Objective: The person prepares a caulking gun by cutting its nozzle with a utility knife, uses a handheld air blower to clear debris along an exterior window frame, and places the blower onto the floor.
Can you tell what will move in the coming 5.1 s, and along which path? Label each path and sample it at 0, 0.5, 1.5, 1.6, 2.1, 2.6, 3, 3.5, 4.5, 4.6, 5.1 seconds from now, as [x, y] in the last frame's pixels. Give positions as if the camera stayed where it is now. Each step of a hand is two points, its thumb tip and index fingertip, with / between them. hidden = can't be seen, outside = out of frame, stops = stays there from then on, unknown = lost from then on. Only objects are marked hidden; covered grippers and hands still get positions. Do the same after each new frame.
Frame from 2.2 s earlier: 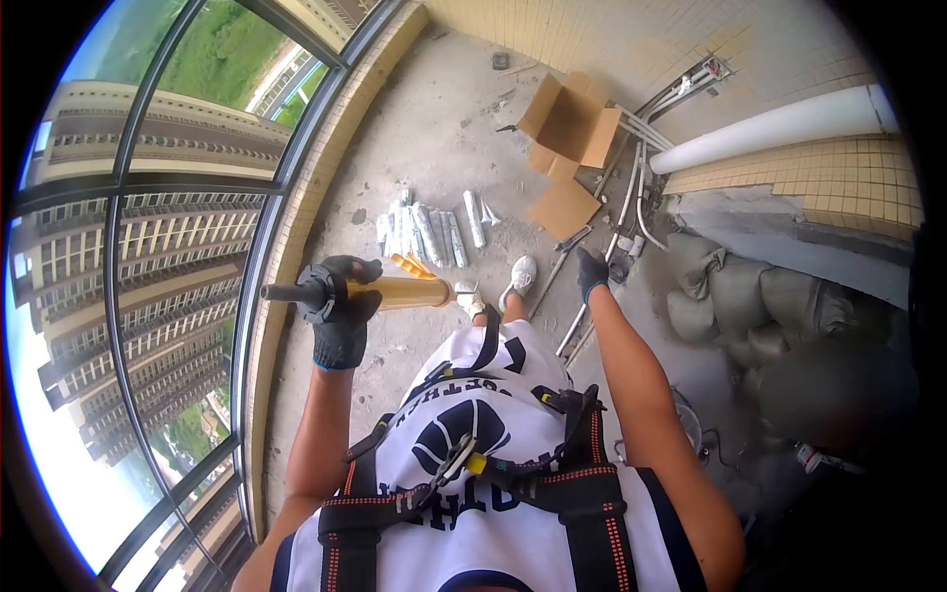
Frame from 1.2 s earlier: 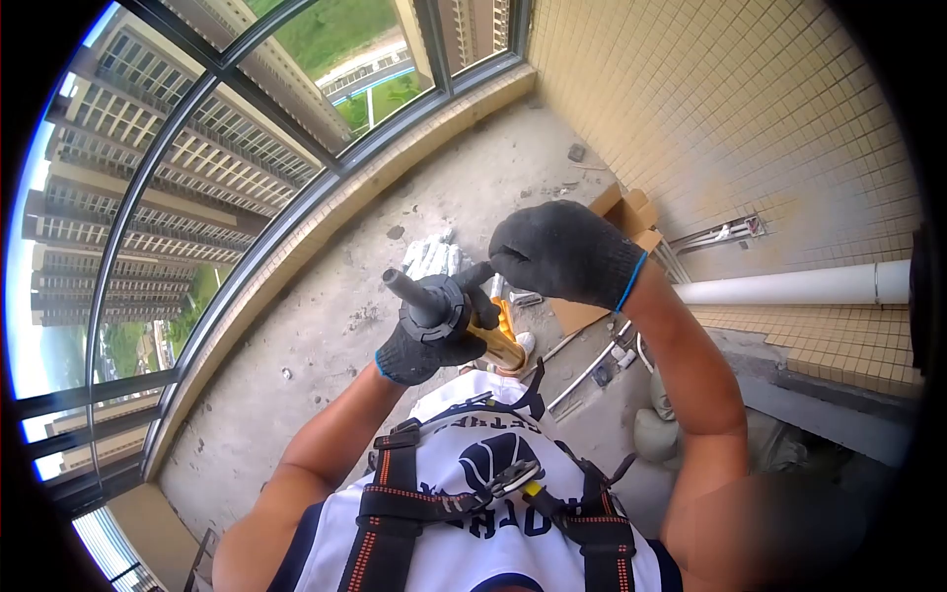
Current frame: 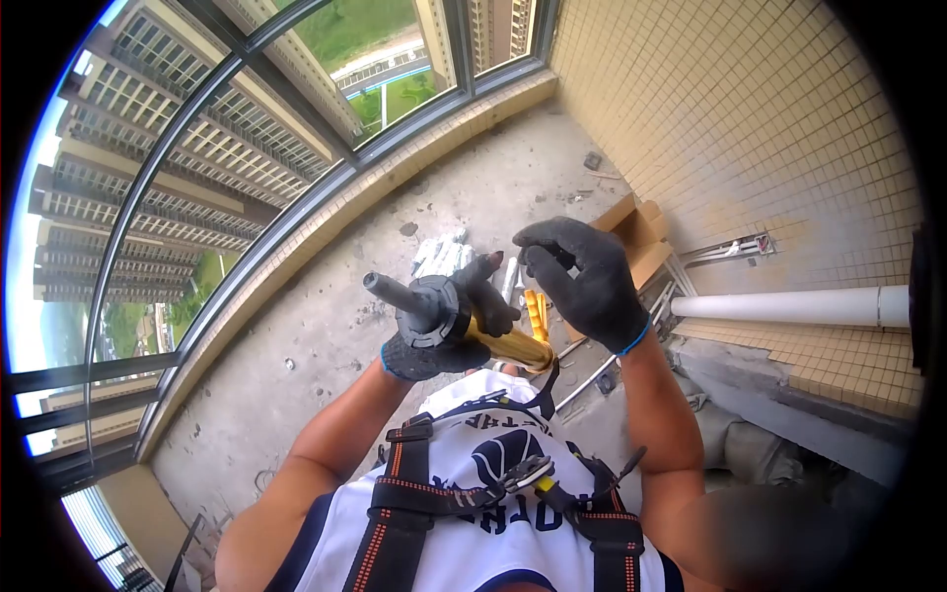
gold caulking gun: [496, 340] [484, 331] [376, 327] [366, 340] [260, 390] [172, 467] [154, 490] [153, 512] [151, 521] [154, 523] [134, 506]
left hand: [490, 355]/[495, 251] [507, 354]/[501, 340] [284, 347]/[294, 344] [281, 368]/[293, 365] [229, 432]/[238, 424] [171, 497]/[171, 492] [140, 516]/[137, 511] [145, 530]/[146, 527] [156, 538]/[155, 534] [159, 538]/[158, 534] [137, 515]/[136, 512]
right hand: [535, 251]/[535, 243] [498, 279]/[525, 286] [496, 330]/[512, 288] [474, 313]/[480, 271] [319, 327]/[331, 331] [187, 402]/[170, 384] [169, 446]/[164, 448] [158, 477]/[156, 475] [128, 496]/[124, 496] [133, 493]/[130, 492] [126, 487]/[126, 484]

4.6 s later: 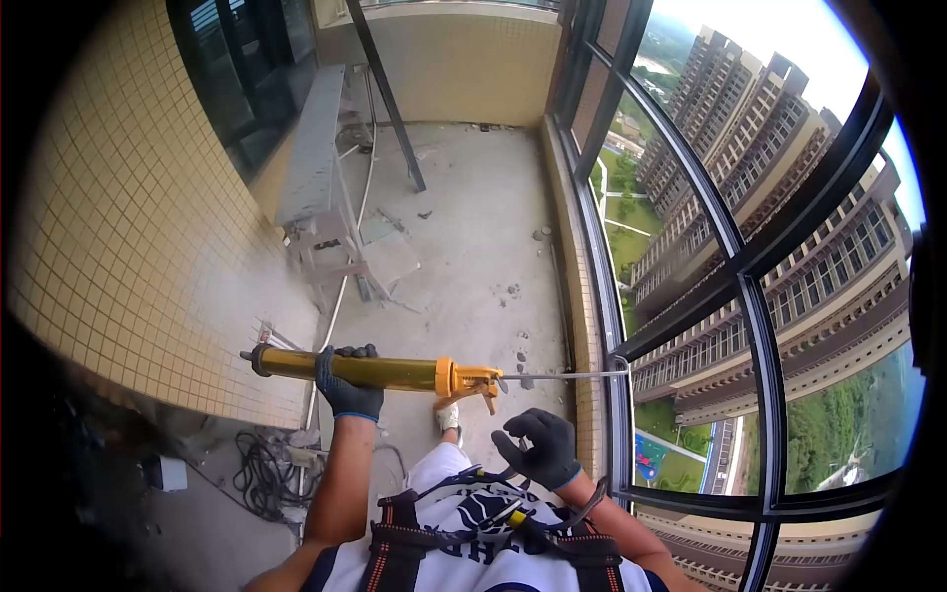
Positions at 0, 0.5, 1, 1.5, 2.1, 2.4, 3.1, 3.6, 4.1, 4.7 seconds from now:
gold caulking gun: [382, 371] [480, 215] [481, 138] [515, 103] [532, 91] [535, 85] [580, 104] [589, 108] [579, 118] [588, 124]
left hand: [330, 349]/[341, 356] [455, 181]/[463, 188] [461, 125]/[469, 130] [505, 94]/[510, 99] [526, 89]/[531, 95] [532, 83]/[536, 89] [513, 86]/[512, 89] [542, 32]/[542, 29] [550, 31]/[559, 25] [541, 29]/[546, 24]
right hand: [499, 443]/[510, 429] [539, 252]/[544, 250] [530, 142]/[525, 144] [541, 102]/[541, 105] [552, 78]/[550, 81] [551, 70]/[550, 74] [582, 91]/[580, 95] [587, 100]/[584, 103] [589, 107]/[587, 110] [602, 122]/[600, 123]

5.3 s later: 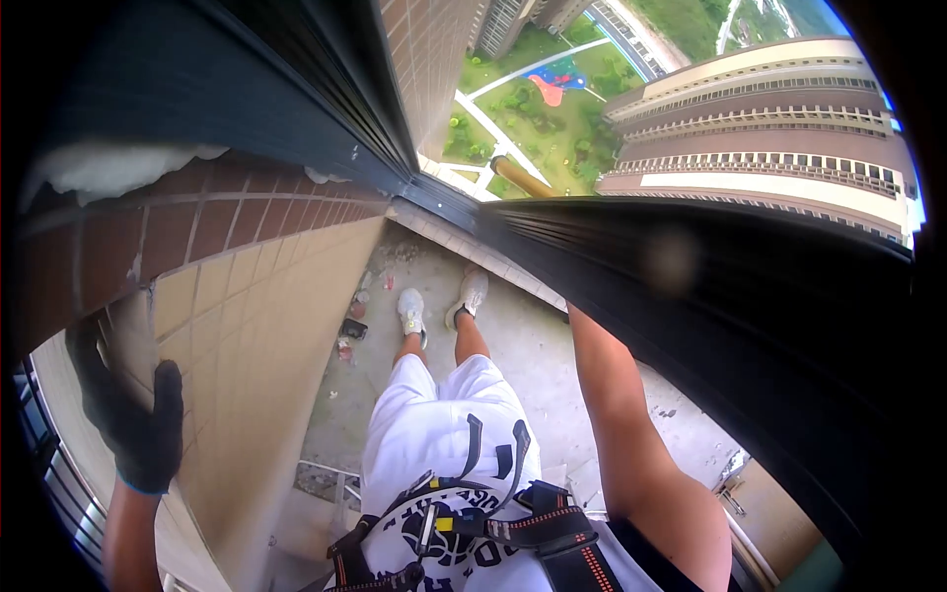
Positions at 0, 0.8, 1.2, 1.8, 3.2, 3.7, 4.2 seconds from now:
gold caulking gun: [524, 179] [562, 456] [571, 501] [601, 527] [607, 534] hidden hidden
left hand: [147, 359]/[87, 303] [516, 513]/[551, 521] [617, 582]/[632, 581] [663, 554]/[670, 549] [708, 464]/[709, 458] [710, 497]/[711, 496] [713, 496]/[710, 490]
right hand: [583, 229]/[571, 222] [576, 480]/[565, 486] [572, 522]/[565, 515] [608, 540]/[597, 537] [613, 534]/[607, 535] [648, 534]/[649, 533] [653, 556]/[653, 551]

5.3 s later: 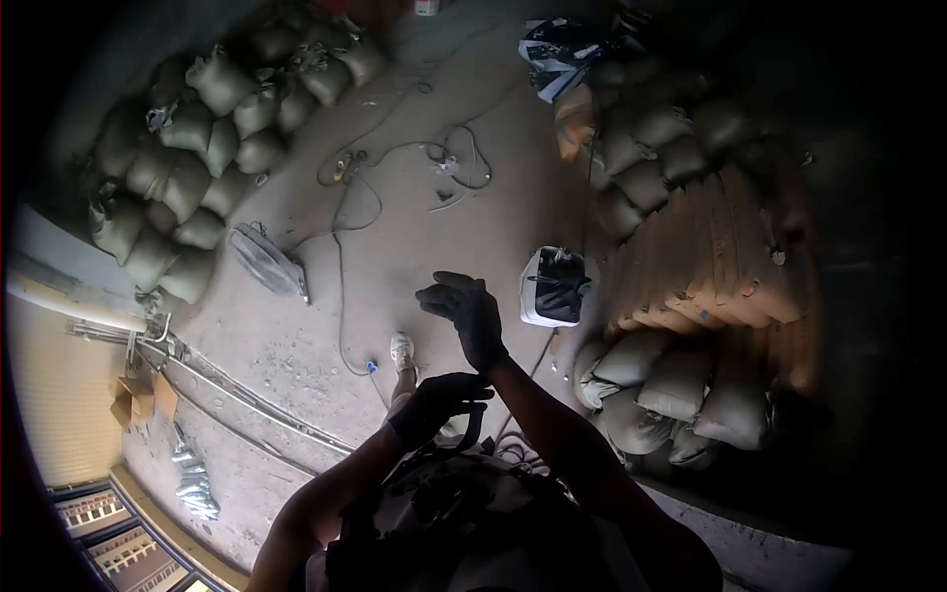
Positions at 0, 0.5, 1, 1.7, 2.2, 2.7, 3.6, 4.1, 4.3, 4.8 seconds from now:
left hand: [461, 384]/[477, 373] [482, 177]/[489, 178] [460, 40]/[463, 42] outside/[452, 3] [399, 39]/[399, 41] outside outside outside outside outside
right hand: [478, 280]/[436, 278] [529, 114]/[493, 110] [532, 42]/[518, 38] [520, 99]/[521, 108] outside [529, 27]/[528, 33] outside outside outside [606, 4]/[605, 5]

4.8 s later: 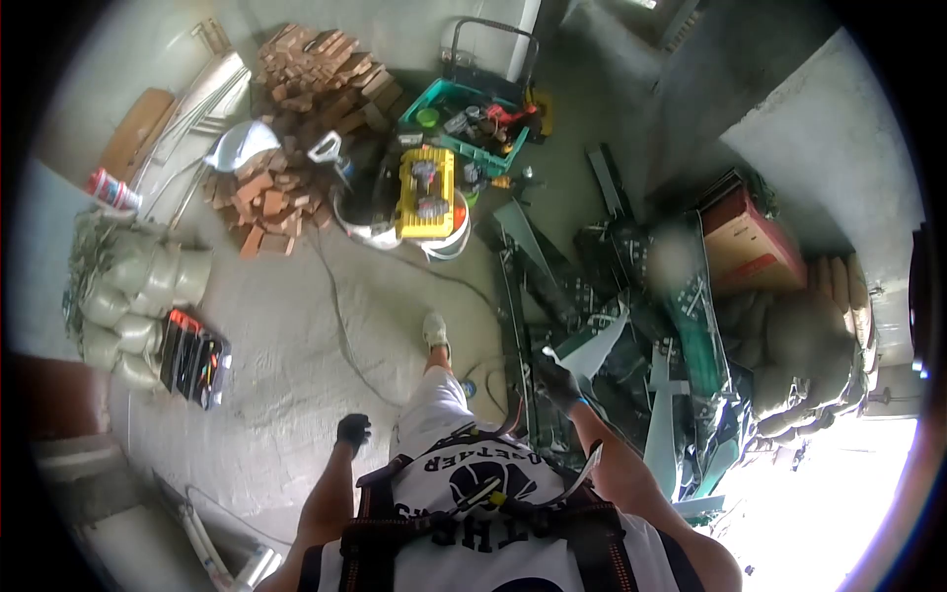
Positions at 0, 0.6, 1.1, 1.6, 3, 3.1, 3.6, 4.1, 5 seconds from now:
black handheld air blower with yellow tape: [476, 176] [476, 176] [469, 173] [469, 169] [525, 168] [533, 170] [555, 220] [552, 374] outside
left hand: [363, 416]/[367, 416] [359, 352]/[363, 358] [405, 409]/[409, 420] [388, 376]/[392, 389] [414, 236]/[405, 227] [440, 205]/[432, 183] [463, 208]/[484, 193] [484, 321]/[495, 321] [526, 470]/[522, 463]
right hand: [538, 373]/[534, 373] [495, 222]/[494, 226] [462, 195]/[459, 190] [466, 193]/[467, 193] [526, 198]/[521, 196] [539, 198]/[532, 201] [524, 263]/[507, 255] [478, 396]/[468, 382] outside

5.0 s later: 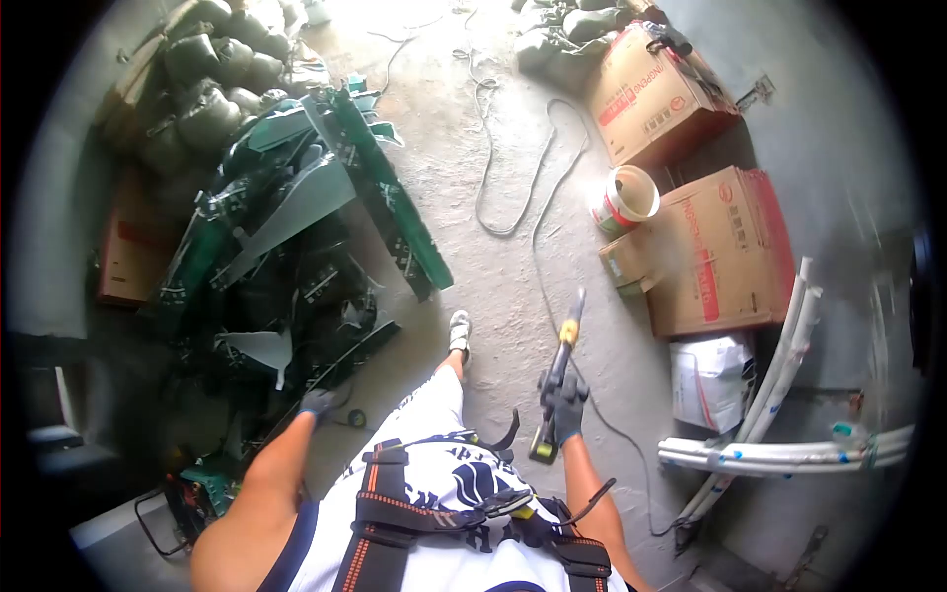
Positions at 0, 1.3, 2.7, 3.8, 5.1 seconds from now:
black handheld air blower with yellow tape: [558, 373] [550, 39] outside outside outside
left hand: [333, 393]/[333, 396] [398, 141]/[396, 147] outside outside outside
right hand: [550, 400]/[552, 389] [557, 44]/[559, 44] outside outside outside

